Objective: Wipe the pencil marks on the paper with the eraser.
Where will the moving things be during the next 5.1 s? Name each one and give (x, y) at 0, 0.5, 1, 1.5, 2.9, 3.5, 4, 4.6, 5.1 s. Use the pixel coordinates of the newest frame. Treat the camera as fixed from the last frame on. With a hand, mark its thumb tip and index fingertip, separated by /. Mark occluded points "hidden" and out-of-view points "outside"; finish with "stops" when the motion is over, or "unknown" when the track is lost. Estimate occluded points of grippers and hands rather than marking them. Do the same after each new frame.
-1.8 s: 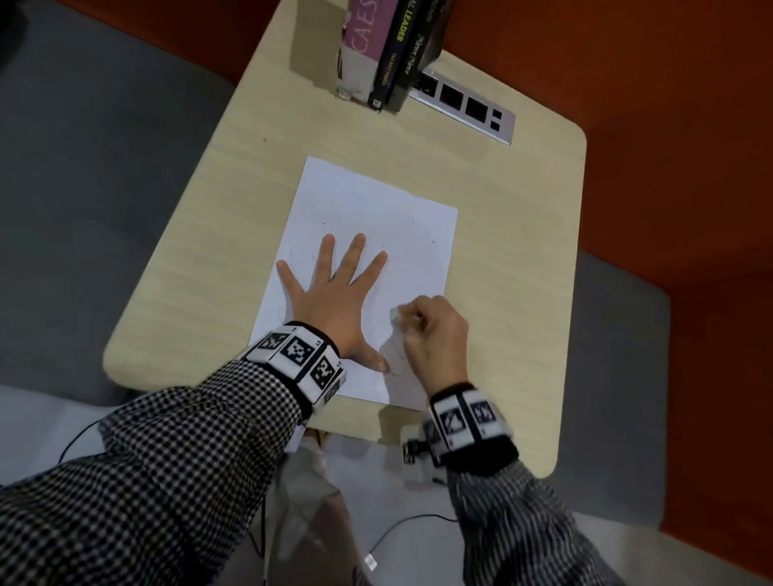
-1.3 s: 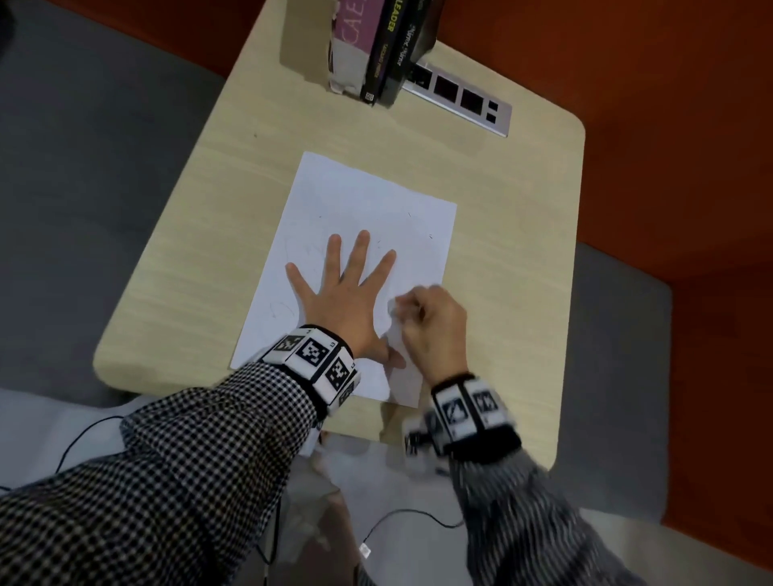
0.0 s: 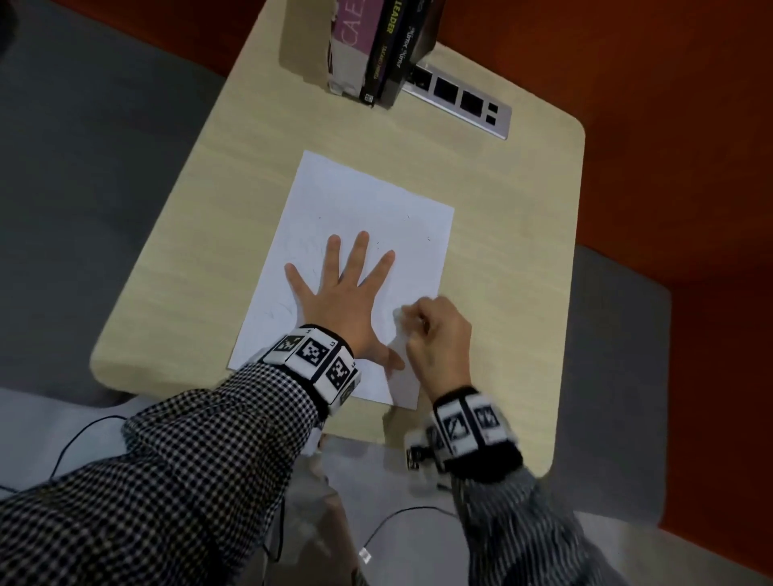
small white eraser: (400, 315) (403, 295) (402, 324) (409, 286) (412, 315) (413, 324) (418, 292) (414, 318) (399, 283)
left hand: (405, 364)/(388, 250) (420, 356)/(402, 248) (411, 350)/(401, 247) (419, 356)/(401, 246) (419, 357)/(403, 248) (415, 355)/(402, 247) (421, 357)/(402, 246) (413, 354)/(402, 247) (367, 326)/(334, 210)
right hand: (405, 315)/(409, 326) (415, 295)/(409, 302) (407, 327)/(411, 338) (412, 285)/(411, 291) (416, 315)/(416, 321) (424, 338)/(423, 339) (434, 303)/(427, 301) (416, 325)/(418, 329) (399, 289)/(390, 286)

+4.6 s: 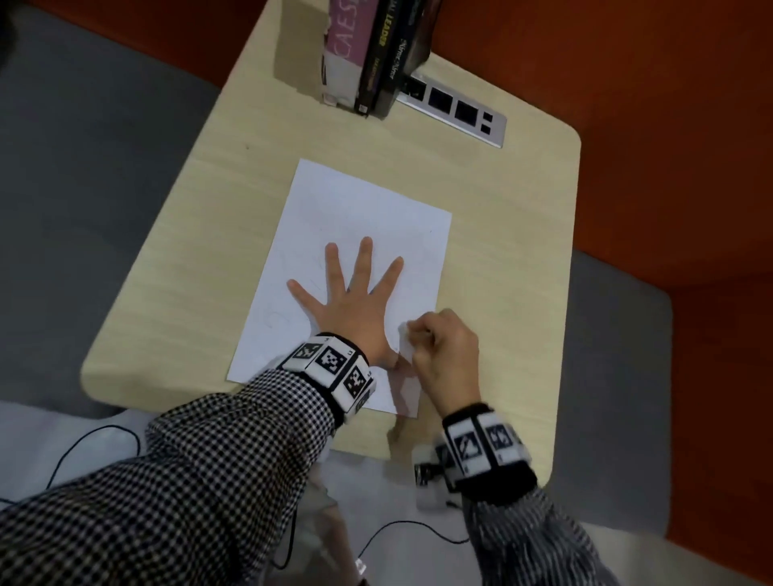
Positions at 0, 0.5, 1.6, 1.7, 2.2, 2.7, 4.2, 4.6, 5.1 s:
small white eraser: (408, 329) (393, 294) (321, 241) (317, 252) (290, 275) (293, 246) (282, 283) (290, 268) (281, 306)
left hand: (407, 365)/(396, 257) (360, 337)/(327, 221) (305, 331)/(290, 214) (301, 334)/(288, 216) (301, 337)/(292, 217) (303, 334)/(294, 210) (300, 335)/(291, 209) (303, 339)/(296, 212) (298, 336)/(296, 214)
right hand: (410, 335)/(412, 340) (393, 299)/(384, 297) (333, 244)/(324, 247) (330, 257)/(324, 264) (299, 279)/(305, 292) (302, 246)/(301, 255) (289, 282)/(294, 295) (305, 271)/(300, 280) (289, 308)/(298, 322)

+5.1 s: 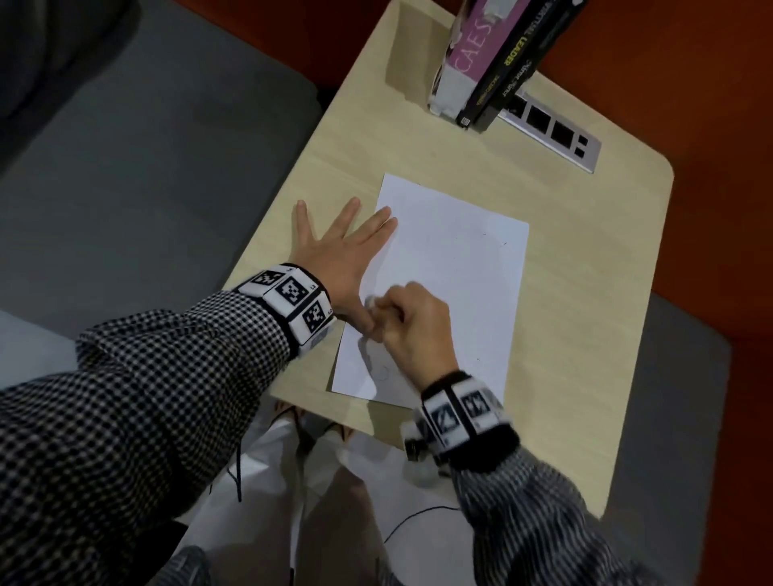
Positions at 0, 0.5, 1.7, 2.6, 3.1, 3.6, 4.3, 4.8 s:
small white eraser: (372, 304) (381, 289) (401, 332) (399, 279) (406, 313) (399, 283) (406, 276) (409, 262)
left hand: (380, 335)/(393, 218) (383, 342)/(393, 217) (395, 348)/(409, 232) stops
right hand: (379, 307)/(386, 322) (393, 294)/(388, 300) (408, 336)/(416, 348) (411, 286)/(407, 294) (413, 315)/(416, 327) (407, 283)/(409, 293) (413, 277)/(409, 284) (415, 261)/(411, 265)

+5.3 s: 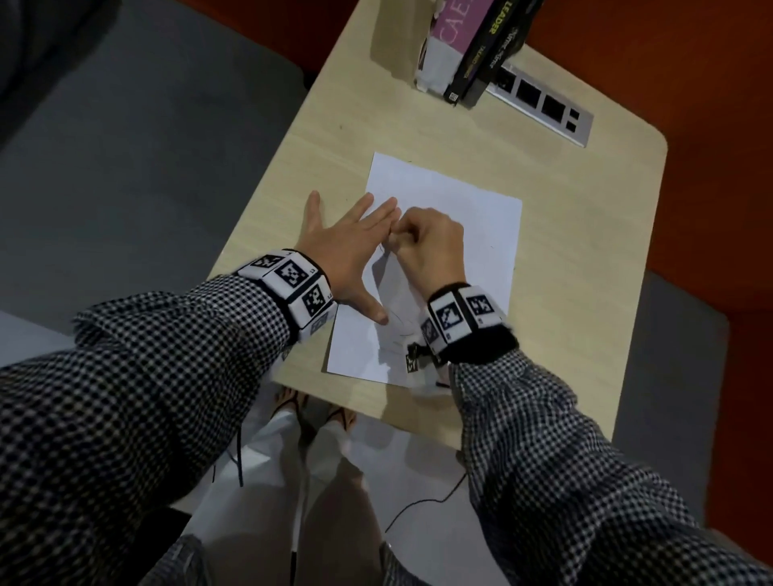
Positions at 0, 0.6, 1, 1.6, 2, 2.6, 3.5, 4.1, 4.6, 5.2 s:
small white eraser: (393, 233) (404, 250) (410, 239) (400, 275) (410, 275) (409, 295) (420, 247) (414, 289) (418, 252) (421, 290)
left hand: (390, 322)/(399, 208) (389, 322)/(397, 209) (409, 334)/(412, 215) (405, 336)/(410, 216) (407, 334)/(410, 216) (405, 334)/(410, 215) (427, 326)/(418, 213) stops
right hand: (402, 242)/(393, 244) (413, 255)/(406, 257) (417, 241)/(413, 246) (409, 280)/(405, 285) (418, 278)/(413, 280) (416, 293)/(419, 303) (431, 251)/(426, 257) (426, 295)/(422, 301) (425, 254)/(421, 257) (426, 292)/(430, 301)

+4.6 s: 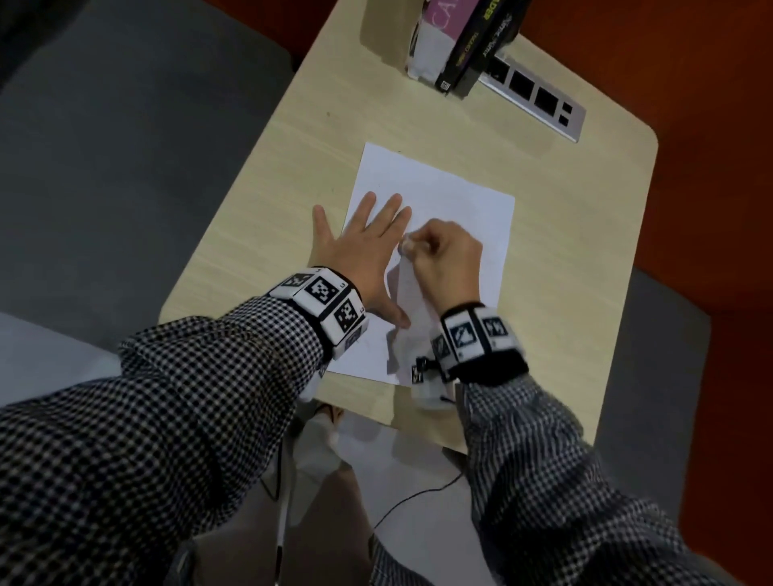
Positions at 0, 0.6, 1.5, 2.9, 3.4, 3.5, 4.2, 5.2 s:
small white eraser: (406, 245) (408, 284) (416, 261) (409, 288) (419, 276) (420, 248) (422, 248) (428, 253)
right hand: (413, 247)/(409, 250) (413, 286)/(417, 296) (422, 261)/(420, 265) (414, 290)/(418, 300) (425, 277)/(423, 277) (425, 248)/(423, 250) (435, 251)/(427, 254) (439, 257)/(432, 257)

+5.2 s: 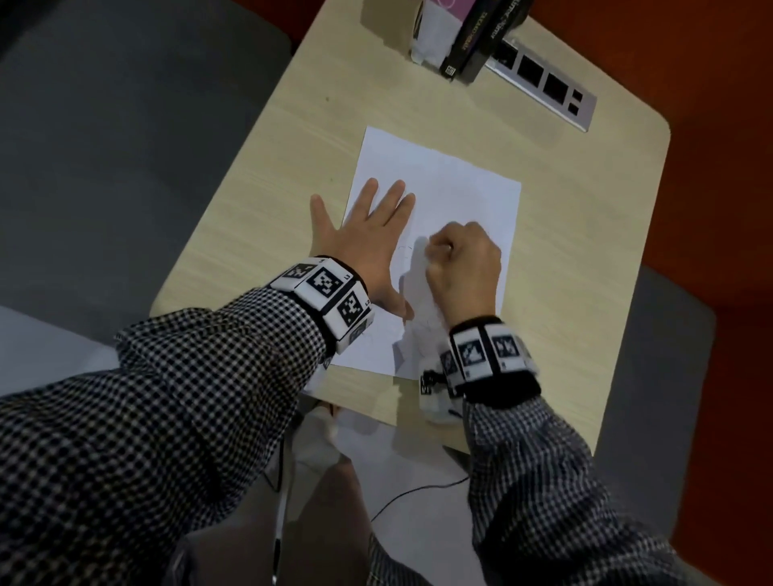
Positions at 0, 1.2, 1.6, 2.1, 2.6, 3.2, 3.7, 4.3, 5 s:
small white eraser: (430, 246) (423, 283) (433, 292) (436, 253) (438, 236) (443, 284) (451, 257) (448, 288) (442, 287)
left hand: (414, 317)/(407, 194) (422, 314)/(426, 200) (424, 321)/(425, 201) (426, 321)/(428, 202) (426, 320)/(428, 201) (427, 317)/(433, 200) (443, 330)/(450, 211) (442, 332)/(449, 211) (439, 325)/(449, 210)
right hand: (442, 251)/(435, 251) (430, 286)/(428, 293) (435, 296)/(435, 302) (441, 256)/(438, 257) (441, 238)/(436, 241) (448, 288)/(448, 293) (453, 261)/(455, 268) (451, 294)/(452, 298) (449, 288)/(450, 294)

